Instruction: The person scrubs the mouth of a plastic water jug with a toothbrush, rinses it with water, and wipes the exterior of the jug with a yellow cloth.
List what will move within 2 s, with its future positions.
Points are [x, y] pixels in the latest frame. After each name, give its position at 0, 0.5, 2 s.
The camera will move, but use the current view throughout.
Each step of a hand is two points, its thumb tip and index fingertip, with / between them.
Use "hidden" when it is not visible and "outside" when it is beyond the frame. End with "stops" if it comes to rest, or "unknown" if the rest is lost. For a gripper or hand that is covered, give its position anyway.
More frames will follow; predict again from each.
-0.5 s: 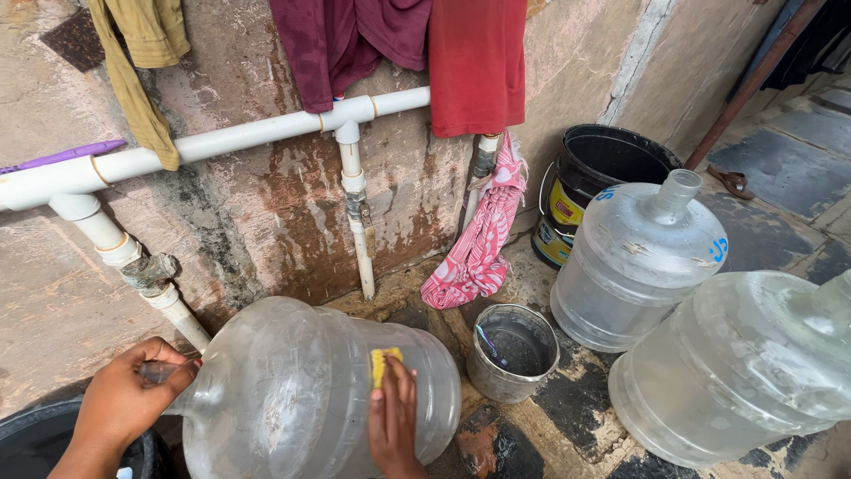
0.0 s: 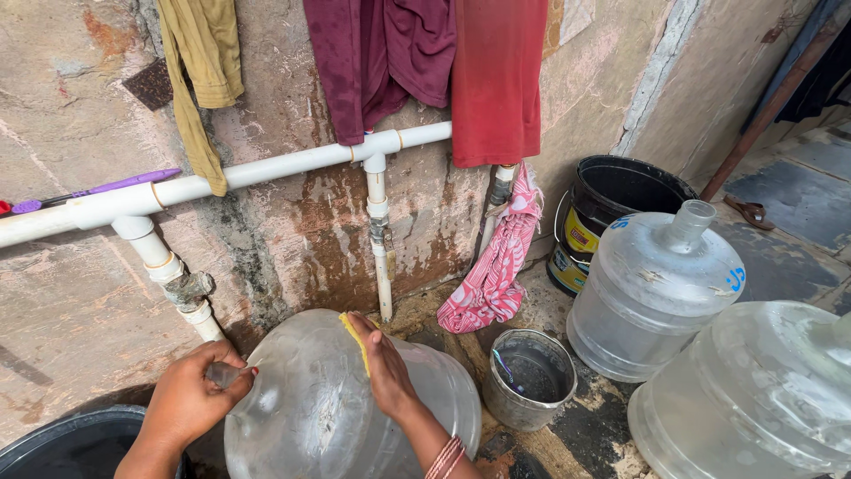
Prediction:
yellow cloth: [356, 341] hidden [407, 387]
left hand: [257, 374]/[238, 370] [267, 359]/[250, 356] [245, 357]/[238, 356]

